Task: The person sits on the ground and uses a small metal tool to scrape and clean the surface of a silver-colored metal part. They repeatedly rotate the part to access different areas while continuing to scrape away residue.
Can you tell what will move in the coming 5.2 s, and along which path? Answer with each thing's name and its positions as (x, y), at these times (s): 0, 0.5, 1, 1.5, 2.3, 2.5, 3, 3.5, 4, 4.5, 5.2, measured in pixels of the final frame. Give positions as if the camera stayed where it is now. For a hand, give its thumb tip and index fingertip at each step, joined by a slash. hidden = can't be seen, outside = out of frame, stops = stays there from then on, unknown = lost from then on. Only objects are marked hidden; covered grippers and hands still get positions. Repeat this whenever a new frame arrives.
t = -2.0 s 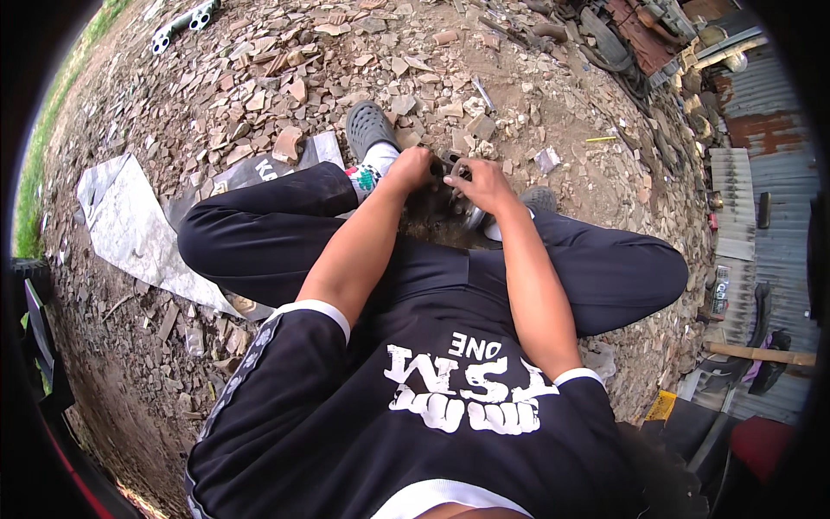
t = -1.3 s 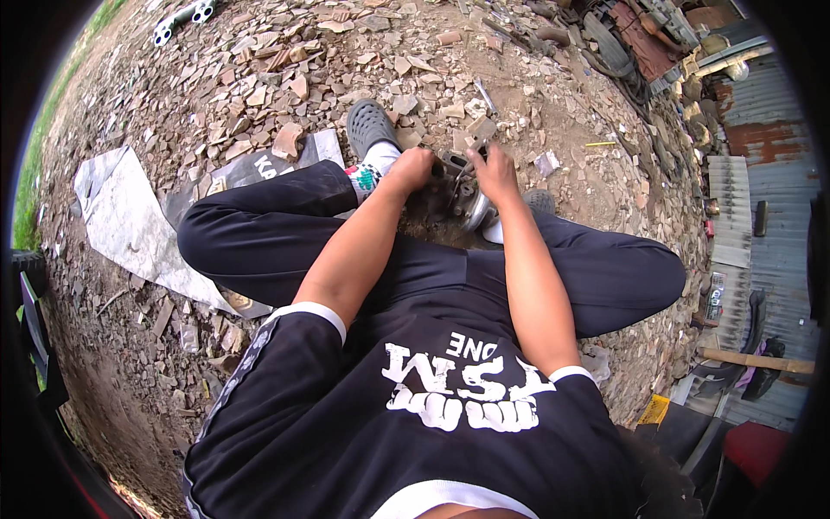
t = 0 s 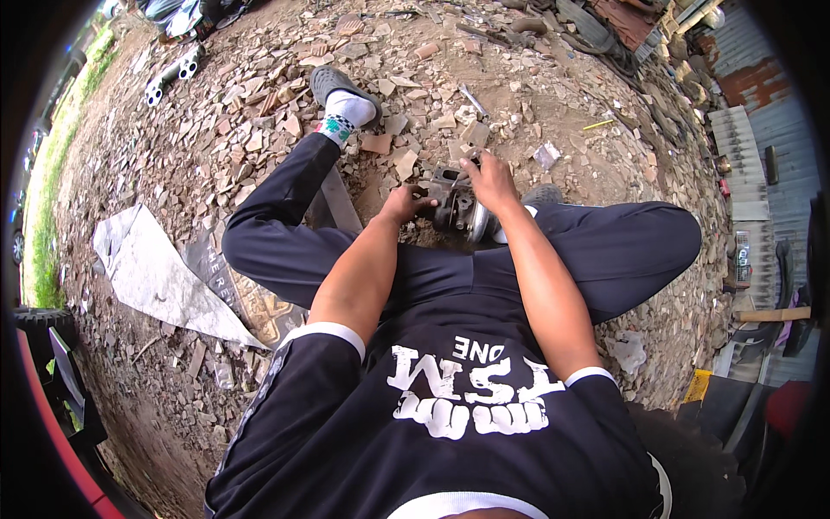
small metal wrench: (467, 166) (470, 167) (460, 184) (445, 215) (460, 186) (449, 190) (476, 184) (453, 180) (467, 181) (461, 183) (473, 183)
right hand: (464, 160)/(474, 153) (465, 161)/(476, 160) (459, 182)/(469, 178) (442, 219)/(445, 211) (455, 185)/(470, 179) (447, 197)/(453, 183) (475, 172)/(483, 173) (450, 186)/(458, 170) (465, 177)/(475, 175) (462, 182)/(471, 167) (473, 175)/(485, 173)

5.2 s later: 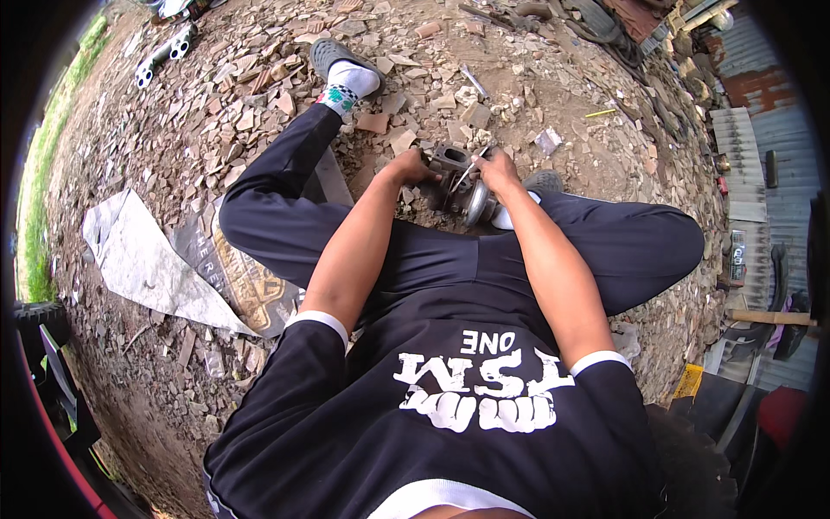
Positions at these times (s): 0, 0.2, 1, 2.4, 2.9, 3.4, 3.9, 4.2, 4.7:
small metal wrench: (472, 165) (476, 150) (444, 177) (434, 198) (475, 164) (456, 162) (435, 185) (476, 159) (449, 161)
right hand: (472, 157)/(485, 155) (469, 146)/(482, 135) (446, 191)/(450, 178) (447, 204)/(438, 196) (470, 159)/(474, 158) (456, 167)/(463, 147) (435, 191)/(442, 177) (470, 154)/(480, 154) (448, 170)/(457, 152)

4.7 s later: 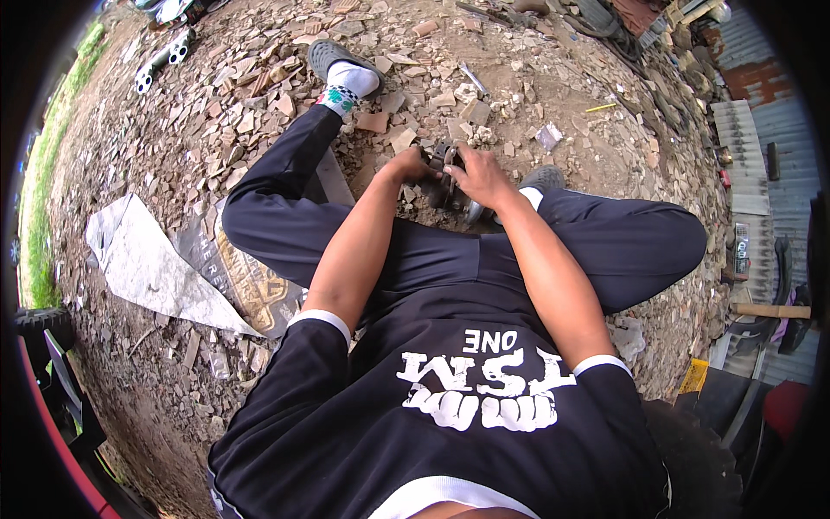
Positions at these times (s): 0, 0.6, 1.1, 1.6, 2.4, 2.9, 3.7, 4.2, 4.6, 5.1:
small metal wrench: (450, 158) (486, 144) (448, 159) (449, 158) (462, 153) (485, 139) (435, 177) (456, 147) (470, 156) (468, 149)
left hand: (440, 178)/(425, 166) (439, 178)/(422, 160) (439, 179)/(423, 160) (436, 177)/(421, 158) (432, 177)/(419, 164) (440, 178)/(422, 161) (431, 174)/(422, 160) (435, 173)/(429, 167) (449, 166)/(441, 164) (438, 171)/(431, 172)
right hand: (449, 167)/(457, 149) (479, 142)/(490, 141) (449, 170)/(455, 150) (449, 167)/(457, 154) (455, 154)/(471, 151) (477, 134)/(485, 129) (435, 189)/(441, 176) (451, 153)/(464, 147) (462, 158)/(478, 154) (460, 155)/(475, 152)

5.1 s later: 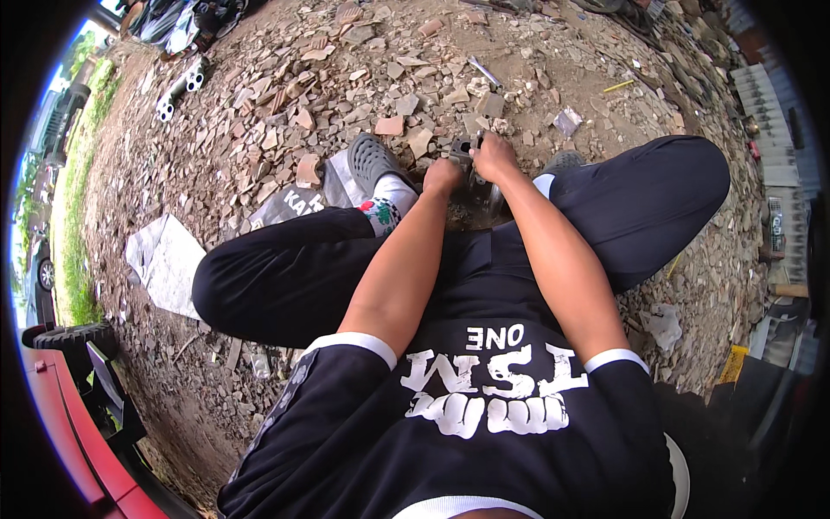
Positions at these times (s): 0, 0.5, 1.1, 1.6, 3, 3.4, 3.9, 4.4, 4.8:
small metal wrench: (477, 141) (473, 158) (463, 144) (457, 170) (422, 112) (449, 97) (473, 84) (494, 234) (489, 277)
round wooden block: hidden hidden hidden hidden hidden hidden (446, 157) (446, 157) (458, 239)
left hand: (454, 167)/(448, 169) (456, 169)/(443, 165) (449, 176)/(438, 168) (453, 170)/(434, 161) (431, 66)/(432, 66) (425, 70)/(418, 63) (423, 109)/(424, 113) (440, 237)/(442, 238) (457, 292)/(460, 274)
right hand: (469, 149)/(484, 144) (471, 168)/(477, 157) (462, 148)/(471, 132) (459, 183)/(458, 169) (414, 110)/(415, 99) (427, 48)/(430, 55) (441, 82)/(444, 91) (504, 230)/(488, 235) (495, 292)/(480, 270)

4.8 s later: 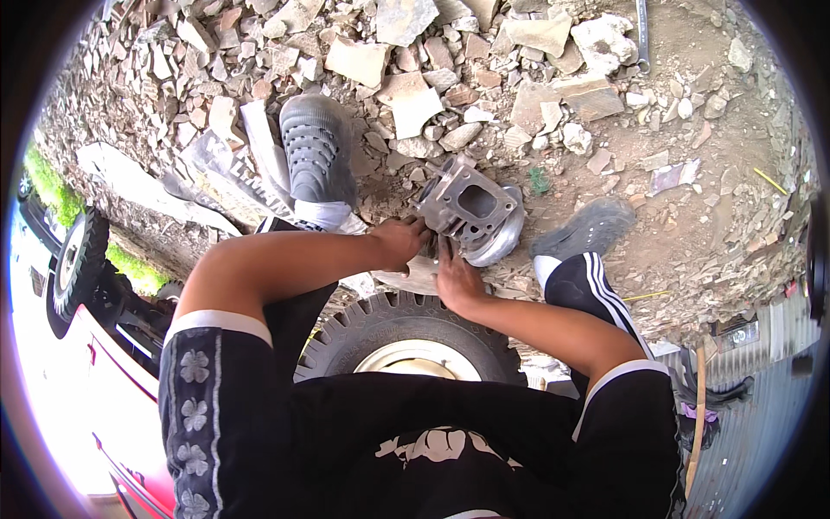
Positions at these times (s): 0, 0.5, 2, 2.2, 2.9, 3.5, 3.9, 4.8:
metal turbocharger: (469, 214) (469, 214) (467, 205) (472, 190) (479, 180) (467, 206) (455, 232) (469, 188)
small metal wrench: (449, 250) hidden (465, 229) (462, 270) (527, 343) (504, 234) (488, 243) (452, 263)
round wooden block: (415, 278) (433, 280) (441, 265) stops
left hand: (407, 267)/(423, 231) (427, 264)/(415, 238) (451, 189)/(427, 144) (457, 167)/(438, 134) (466, 158)/(443, 127) (468, 148)/(449, 111) (456, 177)/(450, 139) (458, 181)/(449, 136)
right hand: (443, 274)/(446, 235) (460, 267)/(464, 252) (433, 266)/(469, 215) (417, 315)/(474, 236) (576, 396)/(552, 346) (509, 243)/(511, 219) (486, 260)/(494, 237) (435, 264)/(456, 257)

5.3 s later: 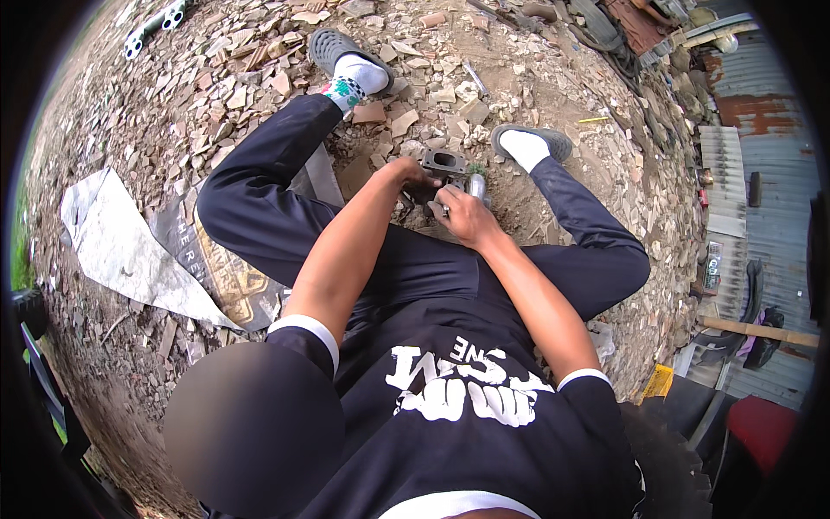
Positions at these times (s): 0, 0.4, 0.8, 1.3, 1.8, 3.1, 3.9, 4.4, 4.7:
metal turbocharger: (447, 179) (444, 178) (460, 171) (469, 163) (460, 153) (466, 146) (465, 145) (469, 120) (458, 128)
small metal wrench: (444, 208) (444, 193) (503, 161) (512, 168) hidden (518, 172) (507, 179) (514, 151) (513, 170)
left hand: (443, 188)/(425, 190) (434, 179)/(421, 180) (456, 164)/(442, 150) (466, 153)/(447, 136) (459, 152)/(453, 132) (455, 134)/(439, 122) (461, 161)/(446, 122) (461, 139)/(429, 117) (459, 137)/(429, 118)
right hand: (435, 208)/(444, 199) (436, 191)/(440, 186) (521, 146)/(503, 158) (506, 160)/(517, 166) (488, 158)/(498, 172) (502, 159)/(503, 167) (489, 167)/(493, 160) (498, 136)/(499, 122) (497, 154)/(490, 155)

